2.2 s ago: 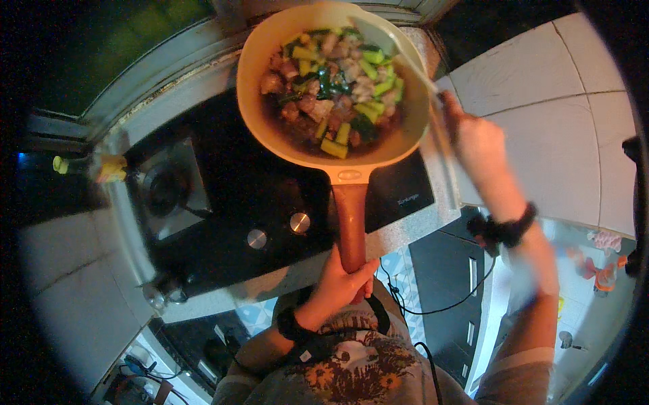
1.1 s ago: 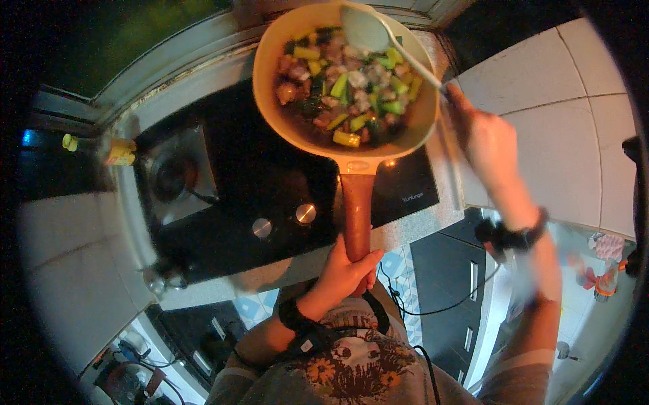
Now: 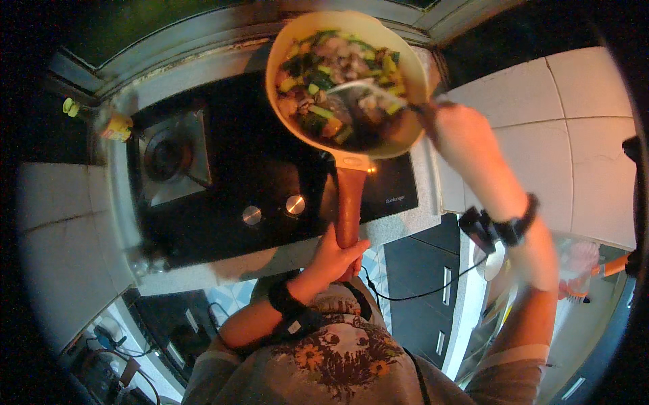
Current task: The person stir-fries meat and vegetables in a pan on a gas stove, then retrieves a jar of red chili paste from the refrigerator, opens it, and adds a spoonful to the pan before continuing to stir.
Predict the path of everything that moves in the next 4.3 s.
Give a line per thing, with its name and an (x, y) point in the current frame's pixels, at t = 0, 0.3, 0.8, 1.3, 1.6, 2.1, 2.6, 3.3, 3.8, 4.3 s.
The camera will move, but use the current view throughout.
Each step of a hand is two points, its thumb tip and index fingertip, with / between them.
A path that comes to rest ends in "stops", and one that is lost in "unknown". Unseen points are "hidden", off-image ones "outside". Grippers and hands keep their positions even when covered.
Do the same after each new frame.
pale long-handled spatula: (383, 94) (441, 94) (399, 74) (426, 62) (373, 40) (414, 122) (371, 101) (424, 126) (425, 98) (399, 78)
left hand: (368, 242)/(353, 235) (370, 241)/(354, 232) (370, 241)/(356, 224) (368, 240)/(355, 223) (367, 241)/(353, 232) (371, 237)/(358, 227) (375, 236)/(362, 226) (373, 239)/(360, 221) (369, 240)/(355, 235) (370, 241)/(354, 233)
right hand: (435, 123)/(441, 126) (475, 100)/(491, 111) (420, 84)/(425, 92) (480, 77)/(478, 75) (403, 49)/(399, 46) (490, 158)/(484, 139) (423, 130)/(430, 136) (477, 125)/(484, 126) (477, 110)/(493, 119) (419, 87)/(433, 106)

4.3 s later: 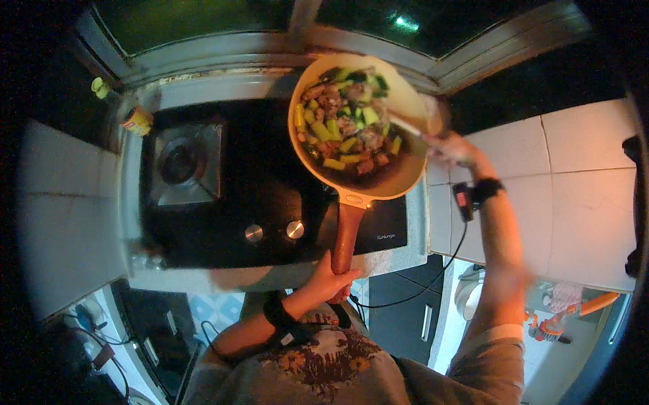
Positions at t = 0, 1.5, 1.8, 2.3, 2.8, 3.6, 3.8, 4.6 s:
pale long-handled spatula: (406, 126) (428, 160) (398, 185) (365, 175) (446, 147) (388, 129) (409, 161) (413, 137)
left hand: (360, 271)/(346, 262) (358, 269)/(348, 249) stops
right hand: (422, 136)/(432, 154) (489, 182)/(482, 169) (448, 211)/(451, 208) (410, 205)/(416, 204) (464, 138)/(484, 155) (436, 155)/(444, 150) (470, 189)/(468, 177) (446, 184)/(443, 180)

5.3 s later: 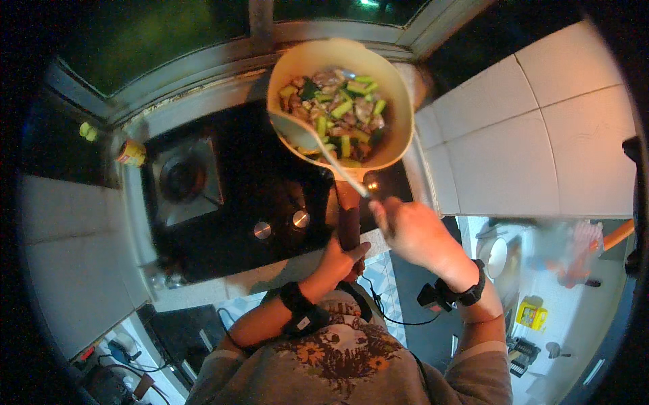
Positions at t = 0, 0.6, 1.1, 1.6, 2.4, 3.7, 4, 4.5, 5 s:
yellow frying pan with wooden handle: (341, 106) (343, 105) (346, 101) (359, 115) (373, 157) stops
pale long-handled spatula: (330, 157) (397, 97) (366, 156) (381, 109) (399, 339) hidden hidden hidden hidden
left hand: (369, 244)/(356, 233) (370, 241)/(358, 227) (369, 238)/(357, 227) (346, 228)/(335, 217) (305, 394)/(301, 384) outside outside outside outside
right hand: (375, 200)/(391, 213) (412, 133)/(420, 146) (400, 194)/(413, 203) (422, 141)/(422, 135) (311, 352)/(296, 344) outside outside outside outside

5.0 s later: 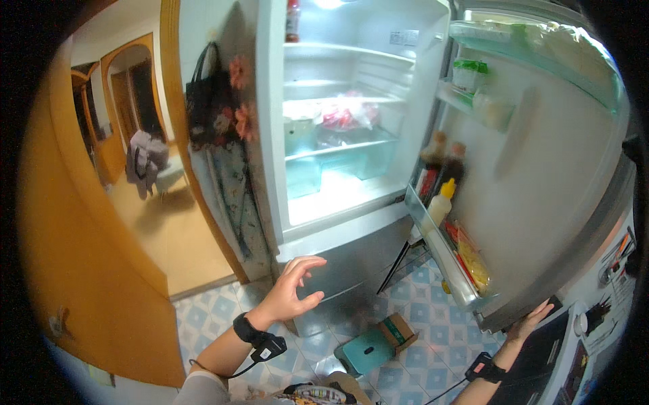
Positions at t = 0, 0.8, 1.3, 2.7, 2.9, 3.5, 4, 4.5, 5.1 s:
silver upper refrigerator door: (527, 167) (523, 135) (523, 135) (523, 135) (523, 135) (523, 135) (523, 135) (515, 152) (518, 173)
clear jar of red chili paste: (293, 20) (293, 20) (291, 22) (304, 14) (313, 11) (368, 180) (378, 316) (436, 341) (451, 349)
red jar lid: hidden outside outside outside outside (377, 144) (389, 297) (444, 326) (461, 332)
left hand: (321, 296)/(324, 262) (338, 93)/(332, 75) (337, 98)/(327, 72) (340, 100)/(330, 71) (341, 94)/(318, 66) (317, 194)/(359, 189) (360, 292)/(401, 296) (431, 321)/(450, 316) (440, 337)/(453, 329)
right hand: (552, 307)/(547, 287) (303, 17)/(303, 1) (279, 18)/(280, 4) (306, 6)/(298, 8) outside/(306, 6) (390, 194)/(400, 130) (449, 278)/(459, 255) (508, 224)/(513, 208) (501, 233)/(506, 219)

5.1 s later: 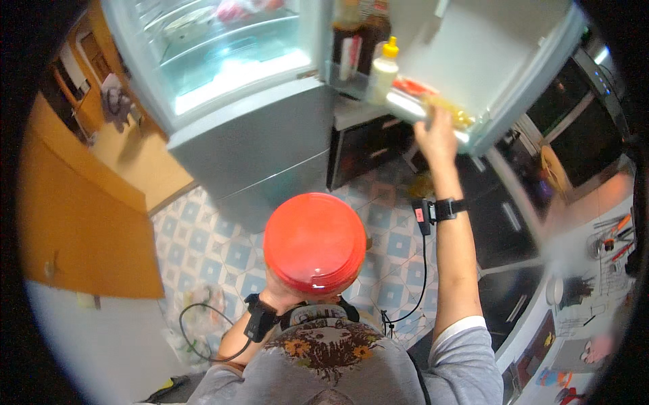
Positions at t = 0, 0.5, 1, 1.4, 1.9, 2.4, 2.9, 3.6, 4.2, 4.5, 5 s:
silver upper refrigerator door: (461, 51) (237, 132) (237, 132) (237, 132) hidden hidden hidden hidden hidden hidden hidden
clear jar of red chili paste: (316, 263) (291, 303) (337, 339) (440, 325) (504, 320) (534, 292) (540, 287) (535, 300) (541, 307) (540, 314) (541, 318)
red jar lid: (315, 241) (293, 297) outside (514, 355) (560, 329) (572, 287) (574, 279) (578, 294) (579, 304) (571, 313) (576, 315)
left hand: (280, 238)/(319, 235) (258, 270)/(292, 262) (323, 331)/(354, 320) (436, 316)/(447, 310) (507, 314)/(510, 307) (534, 283)/(532, 283) (544, 269)/(539, 285) (543, 286)/(534, 301) (549, 300)/(537, 314) (548, 303)/(538, 317) (550, 306)/(538, 320)
right hand: (422, 121)/(434, 105) (324, 225)/(337, 186) (338, 388)/(383, 352) (473, 346)/(505, 327) (531, 334)/(551, 319) (558, 292)/(564, 291) (561, 285)/(564, 296) (561, 298)/(569, 300) (565, 312)/(571, 302) (558, 321)/(561, 317) (562, 320)/(568, 320)

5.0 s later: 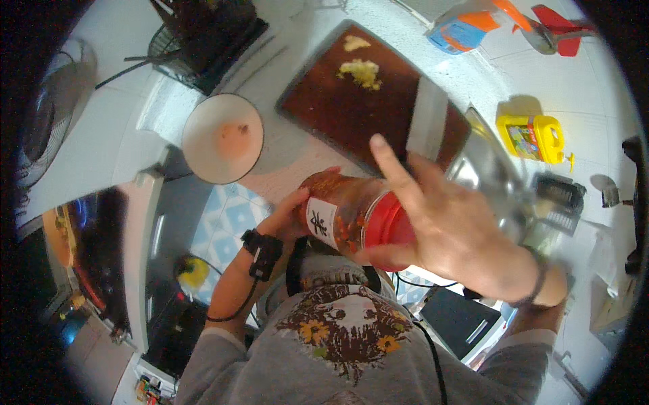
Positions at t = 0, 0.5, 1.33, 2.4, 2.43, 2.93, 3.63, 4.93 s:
clear jar of red chili paste: (343, 213) (332, 211) (339, 214) (370, 248) (369, 251) (242, 237) (210, 226) hidden
red jar lid: (391, 231) (378, 230) (382, 230) (419, 75) (420, 75) (383, 63) hidden hidden
left hand: (306, 184)/(341, 173) (303, 184)/(338, 174) (307, 188)/(340, 175) (308, 188)/(352, 173) (310, 188)/(354, 174) (186, 198)/(235, 180) (138, 239)/(162, 220) unknown
right hand: (379, 270)/(384, 156) (384, 261)/(351, 224) (383, 261)/(361, 191) (411, 92)/(435, 74) (416, 95)/(437, 79) (264, 78)/(272, 65) outside outside

